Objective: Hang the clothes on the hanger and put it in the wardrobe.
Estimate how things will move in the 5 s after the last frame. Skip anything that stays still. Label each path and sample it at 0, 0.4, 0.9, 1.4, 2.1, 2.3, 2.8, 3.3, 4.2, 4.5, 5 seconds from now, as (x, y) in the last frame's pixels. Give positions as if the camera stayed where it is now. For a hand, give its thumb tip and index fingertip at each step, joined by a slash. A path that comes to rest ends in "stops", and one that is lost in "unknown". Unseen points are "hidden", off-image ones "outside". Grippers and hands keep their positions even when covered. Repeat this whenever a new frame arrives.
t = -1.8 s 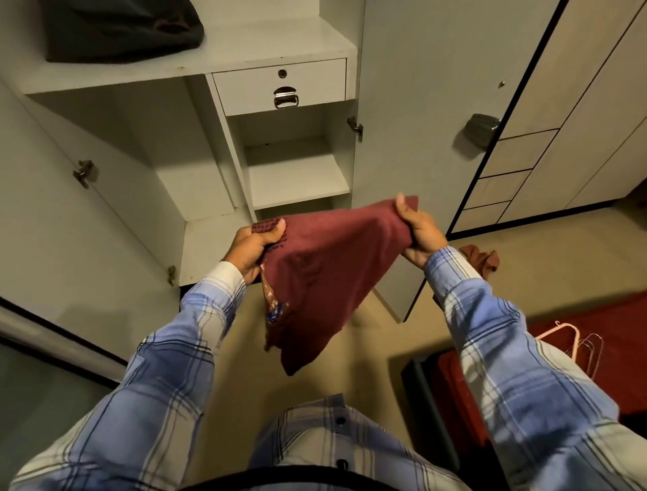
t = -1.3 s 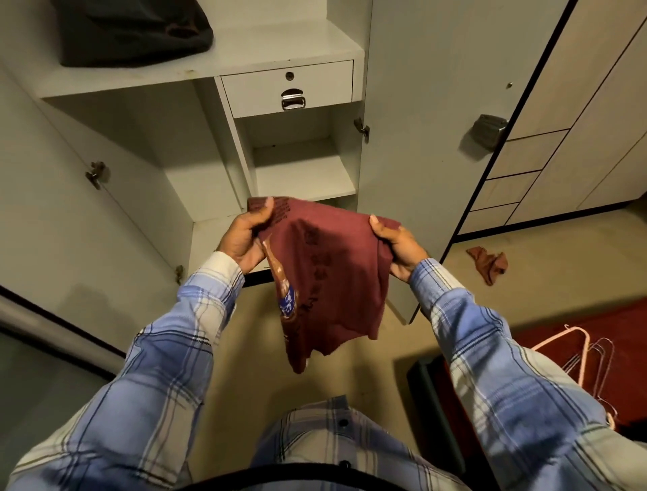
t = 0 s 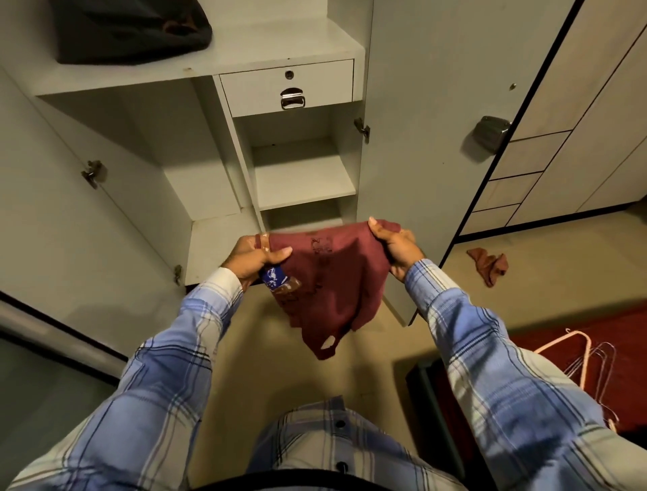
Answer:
maroon printed tank top: (329, 278) (320, 282) (318, 272) (322, 279) (325, 261) (323, 268) (326, 275) (326, 273) (333, 299) (354, 295) (448, 305)
left hand: (290, 253)/(290, 244) (280, 232)/(281, 231) (276, 233)/(274, 232) (268, 224)/(267, 226) (260, 217)/(259, 212) (263, 219)/(259, 219) (261, 227)/(261, 225) (261, 228)/(261, 228) (346, 263)/(331, 276) (354, 266)/(349, 280) (460, 287)/(447, 297)
right hand: (367, 223)/(365, 227) (366, 234)/(363, 232) (358, 236)/(361, 235) (373, 222)/(374, 227) (379, 216)/(382, 214) (376, 220)/(388, 220) (380, 223)/(379, 225) (371, 215)/(373, 223) (358, 229)/(364, 236) (381, 269)/(397, 266) (511, 354)/(511, 342)

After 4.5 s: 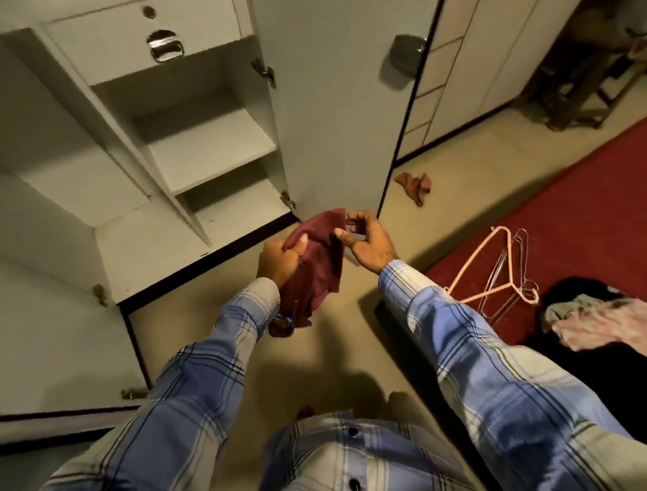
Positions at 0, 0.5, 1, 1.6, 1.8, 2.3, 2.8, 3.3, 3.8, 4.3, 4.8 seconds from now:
maroon printed tank top: (313, 265) (401, 242) (460, 240) (466, 250) (465, 251) (466, 252) (464, 256) (458, 238) (400, 209) (288, 203) (245, 217)
peach plastic hanger: (492, 273) (492, 273) (492, 273) (492, 273) (498, 258) (511, 258) (511, 257) (520, 241) (458, 195) (337, 178) (278, 177)
left hand: (304, 235)/(303, 251) (408, 222)/(398, 234) (472, 221)/(460, 230) (480, 240)/(472, 248) (480, 242)/(472, 249) (480, 243)/(474, 249) (480, 244)/(474, 248) (467, 215)/(463, 222) (399, 171)/(394, 180) (273, 154)/(275, 165) (215, 143)/(224, 160)
right hand: (333, 230)/(346, 221) (462, 267)/(460, 257) (506, 275)/(503, 271) (490, 277)/(499, 290) (492, 280)/(497, 288) (522, 278)/(511, 278) (522, 272)/(517, 270) (531, 248)/(522, 247) (468, 177)/(459, 188) (354, 151)/(346, 162) (281, 140)/(277, 152)

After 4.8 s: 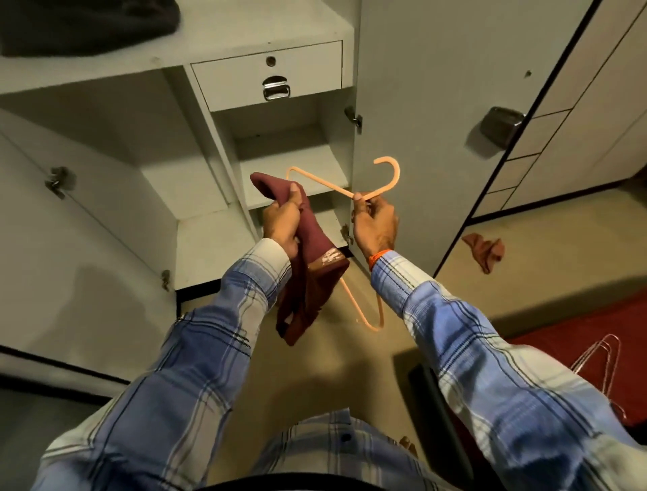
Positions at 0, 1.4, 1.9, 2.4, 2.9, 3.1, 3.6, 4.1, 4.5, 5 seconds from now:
maroon printed tank top: (306, 253) (329, 291) (332, 302) (329, 286) (333, 295) (331, 287) (337, 292) (338, 300) (331, 281) (339, 292)
peach plastic hanger: (346, 225) (313, 220) (317, 223) (318, 226) (319, 225) (317, 224) (312, 222) (313, 224) (312, 221) (307, 220)
left hand: (299, 183)/(302, 199) (364, 270)/(360, 267) (292, 241)/(293, 244) (263, 235)/(272, 233) (286, 254)/(288, 250) (282, 242)/(289, 241) (319, 265)/(317, 262) (305, 263)/(299, 260) (288, 247)/(289, 246) (339, 270)/(336, 262)
right hand: (358, 192)/(352, 201) (324, 182)/(314, 190) (331, 185)/(323, 193) (330, 190)/(322, 199) (330, 188)/(323, 198) (329, 187)/(321, 199) (323, 185)/(315, 196) (325, 191)/(319, 201) (322, 189)/(315, 200) (313, 186)/(306, 195)

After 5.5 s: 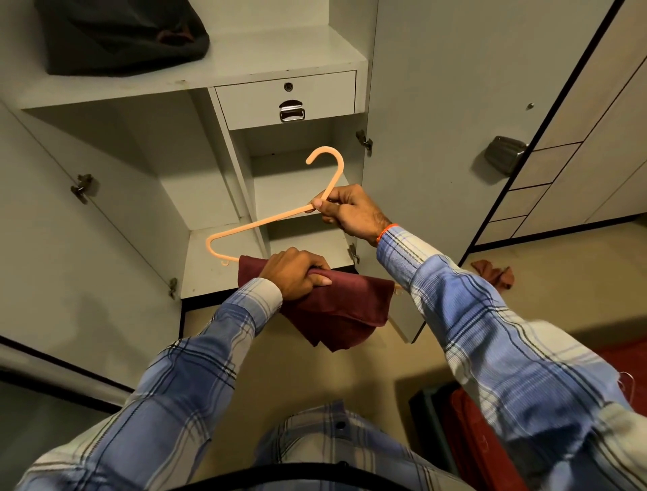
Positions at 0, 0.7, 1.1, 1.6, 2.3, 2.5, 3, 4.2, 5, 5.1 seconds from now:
maroon printed tank top: (329, 301) (308, 275) (257, 226) (241, 141) outside outside outside outside outside outside
peach plastic hanger: (305, 231) (288, 207) (231, 142) (200, 22) outside outside outside outside outside outside
left hand: (332, 277)/(330, 271) (279, 193)/(278, 204) (232, 132)/(232, 146) (207, 41)/(199, 35) outside outside outside outside outside outside
right hand: (316, 200)/(309, 209) (293, 180)/(289, 191) (256, 136)/(262, 137) (231, 6)/(235, 16) outside outside outside outside outside outside

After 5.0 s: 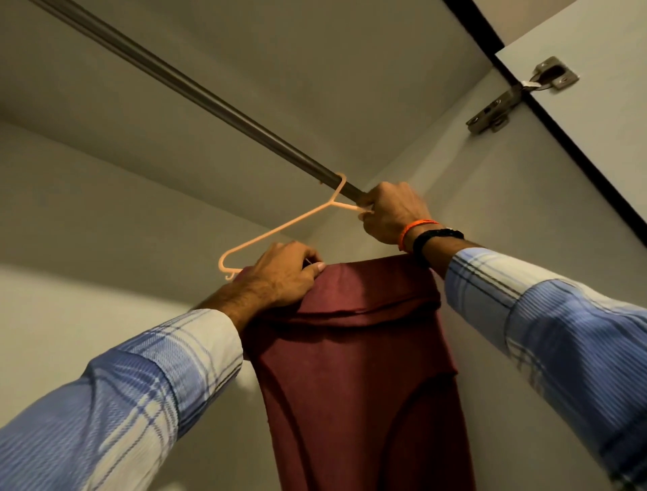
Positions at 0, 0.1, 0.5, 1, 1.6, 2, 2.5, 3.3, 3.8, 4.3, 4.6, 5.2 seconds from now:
maroon printed tank top: (359, 370) (358, 373) (386, 376) (401, 389) (416, 416) (470, 479) (470, 479) hidden hidden hidden hidden hidden
peach plastic hanger: (334, 228) (334, 229) (358, 237) (374, 241) (400, 238) (426, 196) hidden hidden hidden hidden hidden hidden
left hand: (323, 261)/(323, 266) (326, 263)/(326, 264) (346, 278)/(352, 275) (361, 285)/(361, 278) (365, 295)/(341, 268) outside unknown
right hand: (364, 212)/(363, 205) (370, 214)/(365, 204) (390, 209)/(384, 204) (397, 215)/(394, 207) (390, 249)/(401, 229) unknown

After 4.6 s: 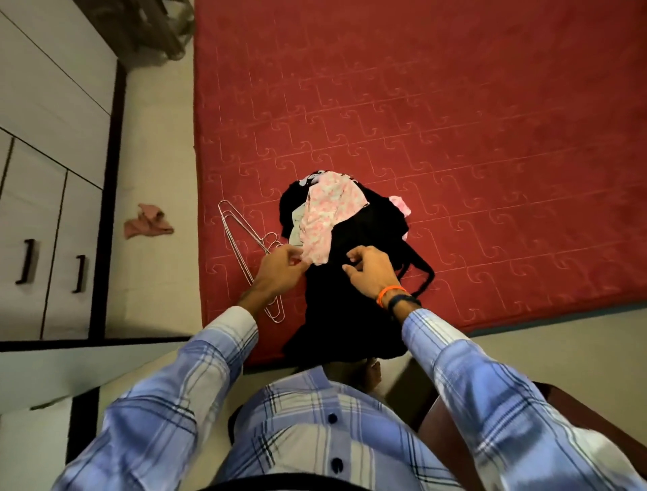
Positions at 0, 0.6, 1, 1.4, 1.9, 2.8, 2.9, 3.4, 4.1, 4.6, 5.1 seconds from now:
pink floral shorts: (328, 211) (327, 212) (324, 218) (322, 216) (313, 231) (146, 390) (123, 416) outside outside outside outside
left hand: (310, 259)/(301, 251) (307, 211)/(302, 209) (309, 197)/(305, 197) (306, 195)/(302, 193) (275, 227)/(278, 216) (82, 404)/(79, 396) (44, 436)/(43, 432) outside outside outside outside
right hand: (345, 267)/(350, 258) (334, 214)/(338, 210) (323, 200)/(327, 177) (324, 189)/(329, 193) (306, 201)/(316, 198) (124, 435)/(95, 419) (92, 459)/(58, 449) outside outside outside outside

